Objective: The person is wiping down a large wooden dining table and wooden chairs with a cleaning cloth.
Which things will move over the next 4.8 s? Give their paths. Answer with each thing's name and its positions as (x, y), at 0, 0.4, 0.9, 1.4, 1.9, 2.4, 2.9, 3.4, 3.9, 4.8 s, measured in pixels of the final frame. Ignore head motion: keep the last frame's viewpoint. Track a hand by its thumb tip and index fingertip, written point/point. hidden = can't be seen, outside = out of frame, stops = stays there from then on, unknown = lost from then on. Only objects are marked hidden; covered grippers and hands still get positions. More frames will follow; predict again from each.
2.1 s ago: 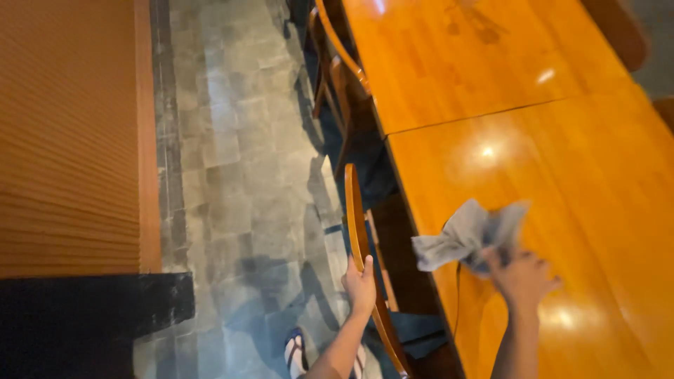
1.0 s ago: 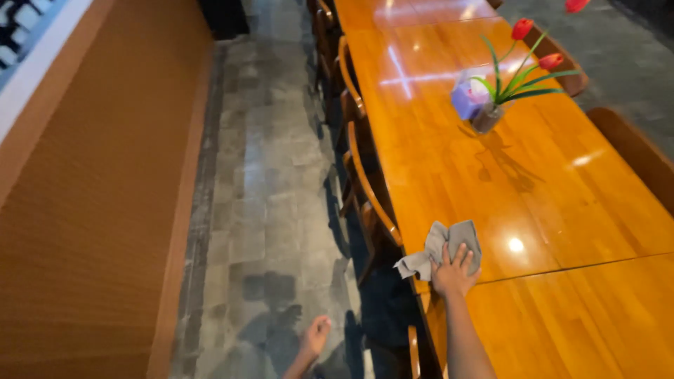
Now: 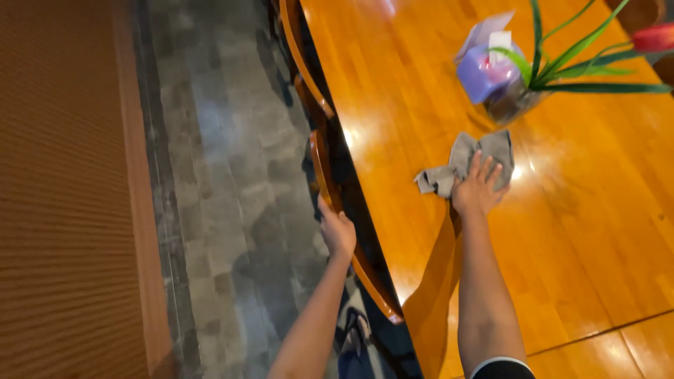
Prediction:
grey cleaning cloth: (471, 162) (453, 263) (466, 180) (448, 185) (396, 136) (377, 199) (365, 146) (402, 154) (403, 219) (436, 206)
wooden chair: (348, 230) (345, 231) (338, 214) (337, 195) (322, 197) (309, 162) (286, 166) (286, 175) (291, 180) (286, 177)
left hand: (343, 213)/(320, 195) (338, 218)/(313, 201) (312, 221)/(289, 206) (304, 216)/(282, 207) (294, 217)/(271, 208) (281, 193)/(258, 182) (274, 192)/(250, 181) (271, 203)/(251, 193) (268, 215)/(249, 204) (271, 209)/(253, 198)
right hand: (454, 179)/(479, 153) (466, 294)/(460, 258) (467, 207)/(480, 180) (435, 205)/(453, 170) (408, 167)/(393, 137) (390, 211)/(381, 196) (374, 166)/(367, 153) (396, 174)/(398, 171) (405, 237)/(405, 223) (416, 237)/(410, 222)

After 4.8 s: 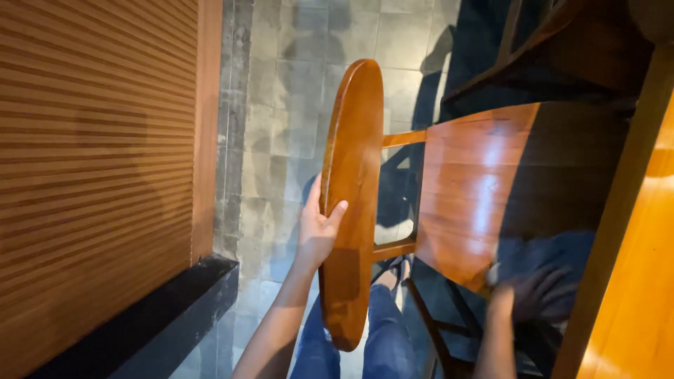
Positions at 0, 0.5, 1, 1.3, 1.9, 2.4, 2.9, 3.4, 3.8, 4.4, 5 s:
grey cleaning cloth: (542, 263) (447, 203) (387, 98) (393, 226) (386, 216) (415, 114) (443, 277) (623, 344) (634, 188) outside outside
wooden chair: (398, 200) (403, 216) (419, 240) (425, 228) (428, 222) (442, 238) (482, 259) (504, 278) (519, 226) (547, 232) hidden
wooden chair: (548, 53) (548, 53) (548, 53) (548, 53) (548, 53) (548, 53) (548, 53) (548, 53) (548, 53) (548, 53) (625, 53)
left hand: (344, 204)/(325, 171) (350, 199)/(343, 184) (357, 213)/(369, 188) (348, 210)/(372, 192) (344, 205)/(367, 189) (389, 200)/(399, 190) (467, 218)/(447, 195) (498, 221)/(477, 194) (496, 219)/(469, 204) (547, 59)/(527, 48) (581, 22)/outside
right hand: (490, 279)/(494, 259) (460, 213)/(456, 198) (386, 120)/(404, 89) (379, 248)/(385, 219) (384, 248)/(400, 224) (414, 152)/(428, 132) (441, 311)/(457, 291) (585, 352)/(631, 345) (573, 207)/(612, 198) (662, 88)/outside outside

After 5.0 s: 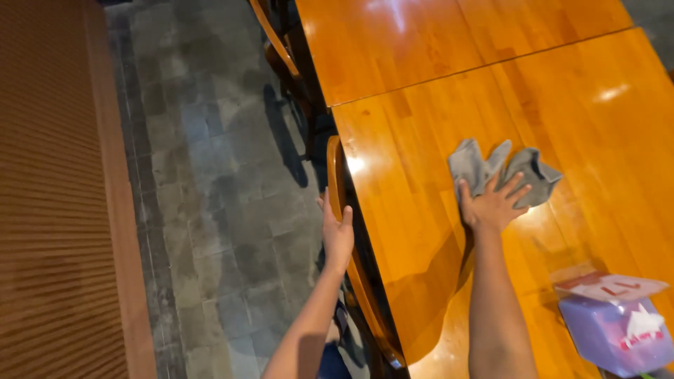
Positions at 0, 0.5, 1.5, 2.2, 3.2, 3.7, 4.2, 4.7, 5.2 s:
grey cleaning cloth: (502, 174) (526, 196) (297, 310) (296, 284) (414, 319) outside (304, 345) (326, 245) (366, 299)
wooden chair: (356, 255) (338, 276) (194, 363) outside outside outside outside (176, 365) (178, 372)
left hand: (352, 204)/(327, 186) (328, 241)/(309, 209) (152, 357)/(145, 331) (122, 375)/(119, 337) (129, 370)/(126, 334) (136, 371)/(132, 338) (132, 364)/(127, 335) (123, 356)/(122, 328) (124, 359)/(128, 333)
right hand: (461, 184)/(499, 171) (493, 213)/(531, 198) (313, 339)/(304, 320) (300, 322)/(290, 298) (406, 330)/(415, 327) outside/(358, 371) outside/(300, 354) (326, 275)/(318, 260) (352, 321)/(355, 303)

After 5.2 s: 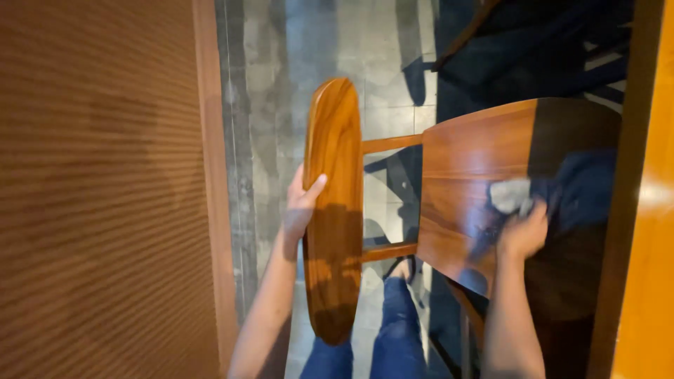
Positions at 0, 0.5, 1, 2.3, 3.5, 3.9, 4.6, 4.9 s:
grey cleaning cloth: (548, 196) (359, 195) (362, 143) (424, 243) (567, 226) (556, 87) (560, 135) (591, 129)
wooden chair: (381, 205) (390, 223) (388, 227) (450, 225) (520, 233) (571, 296) stops
left hand: (323, 181)/(317, 161) (334, 183)/(345, 171) (345, 173)/(353, 162) (432, 163)/(413, 132) (465, 179)/(453, 142) (477, 167)/(500, 132) (483, 133)/(487, 97) (474, 84)/(464, 41)
right hand: (517, 213)/(531, 197) (358, 224)/(364, 194) (353, 182)/(375, 152) (404, 259)/(417, 240) (529, 224)/(603, 223) (520, 104)/(582, 86) (535, 133)/(591, 136) (556, 132)/(620, 138)

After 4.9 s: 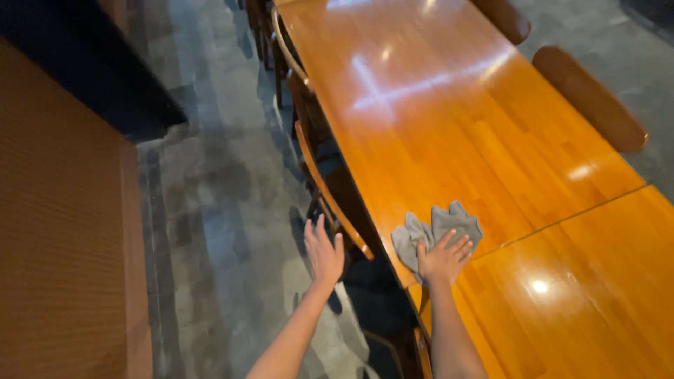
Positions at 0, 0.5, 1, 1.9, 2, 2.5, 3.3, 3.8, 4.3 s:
grey cleaning cloth: (436, 234) (436, 232) (483, 226) (377, 202) (333, 228) (522, 251) (485, 264) (349, 220) (484, 221)
left hand: (339, 234)/(319, 215) (323, 200)/(292, 182) (305, 245)/(282, 235) (298, 253)/(276, 243) (297, 254)/(275, 243) (296, 261)/(274, 230) (298, 272)/(275, 245) (296, 272)/(272, 246) (303, 270)/(278, 245)
right hand: (419, 243)/(456, 232) (422, 237)/(457, 227) (461, 226)/(495, 214) (375, 220)/(391, 195) (347, 247)/(355, 219) (477, 261)/(488, 239) (482, 281)/(487, 264) (352, 242)/(356, 215) (461, 227)/(493, 216)

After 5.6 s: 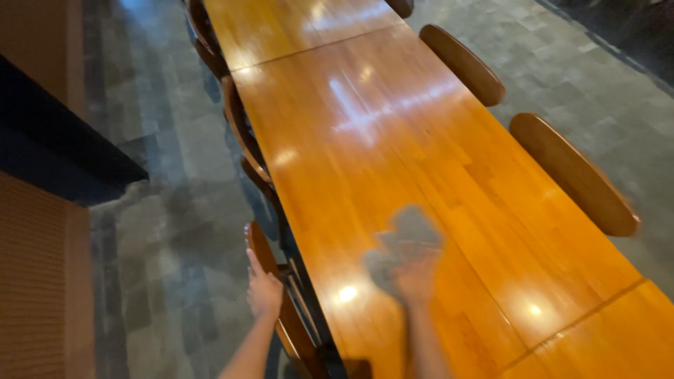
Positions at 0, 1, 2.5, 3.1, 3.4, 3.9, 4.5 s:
grey cleaning cloth: (403, 247) (353, 275) (541, 316) (326, 268) (454, 263) (320, 200) (457, 312)
left hand: (269, 275)/(243, 250) (263, 274)/(235, 251) (267, 289)/(238, 263) (270, 281)/(239, 257) (263, 263)/(235, 245) (274, 257)/(248, 244) (285, 267)/(259, 258)
right hand: (395, 267)/(407, 243) (357, 299)/(359, 269) (535, 324)/(556, 320) (333, 286)/(337, 262) (450, 272)/(472, 257) (315, 213)/(323, 192) (441, 315)/(463, 302)

